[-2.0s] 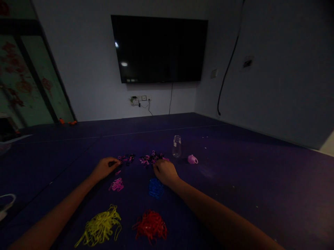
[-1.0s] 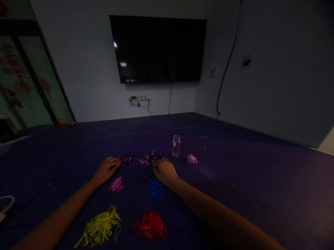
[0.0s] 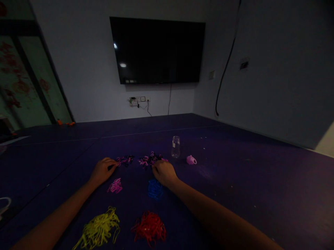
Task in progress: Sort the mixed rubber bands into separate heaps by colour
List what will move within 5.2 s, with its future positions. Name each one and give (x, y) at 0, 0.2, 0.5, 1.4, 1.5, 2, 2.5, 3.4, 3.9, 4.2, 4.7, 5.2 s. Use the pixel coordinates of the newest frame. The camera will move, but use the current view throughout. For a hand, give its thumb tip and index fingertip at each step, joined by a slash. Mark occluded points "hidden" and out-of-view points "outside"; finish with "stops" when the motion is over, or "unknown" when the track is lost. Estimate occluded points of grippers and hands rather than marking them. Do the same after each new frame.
pink rubber band: hidden hidden hidden (118, 162) (118, 162) (117, 168) (110, 181) hidden hidden hidden hidden hidden
left hand: (118, 165)/(119, 167) (120, 167)/(121, 167) (121, 168)/(122, 168) (119, 166)/(122, 168) (119, 166)/(122, 168) (114, 167)/(116, 171) (112, 177)/(112, 179) (115, 163)/(119, 161) stops

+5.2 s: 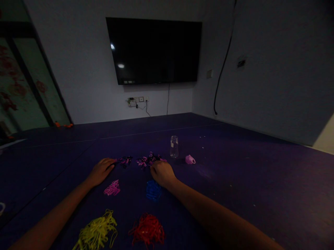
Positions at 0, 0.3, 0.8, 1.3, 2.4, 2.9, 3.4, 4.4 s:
pink rubber band: (116, 162) (116, 162) (113, 163) (112, 176) hidden hidden hidden hidden
left hand: (114, 166)/(118, 163) (114, 166)/(118, 163) (113, 165)/(114, 167) (115, 174)/(113, 176) (113, 162)/(113, 166) (117, 166)/(121, 162) stops

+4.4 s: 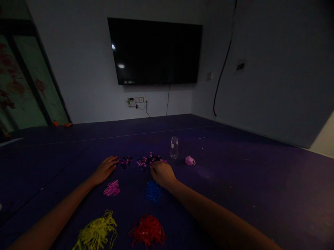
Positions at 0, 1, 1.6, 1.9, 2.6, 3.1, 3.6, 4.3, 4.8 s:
pink rubber band: (118, 162) (112, 181) hidden hidden hidden hidden hidden hidden hidden
pink rubber band: hidden hidden hidden (124, 162) (115, 164) (113, 177) hidden hidden hidden
left hand: (116, 165)/(120, 162) (113, 181)/(112, 182) (120, 163)/(125, 163) (120, 164)/(125, 163) (117, 164)/(116, 166) (114, 175)/(114, 178) (123, 162)/(127, 162) stops

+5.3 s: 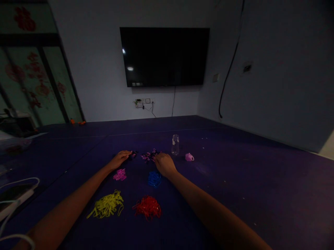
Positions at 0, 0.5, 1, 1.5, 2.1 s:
left hand: (129, 156)/(133, 154) (131, 159)/(136, 157) (132, 160)/(136, 158) (128, 155)/(128, 155) (124, 154)/(123, 153)

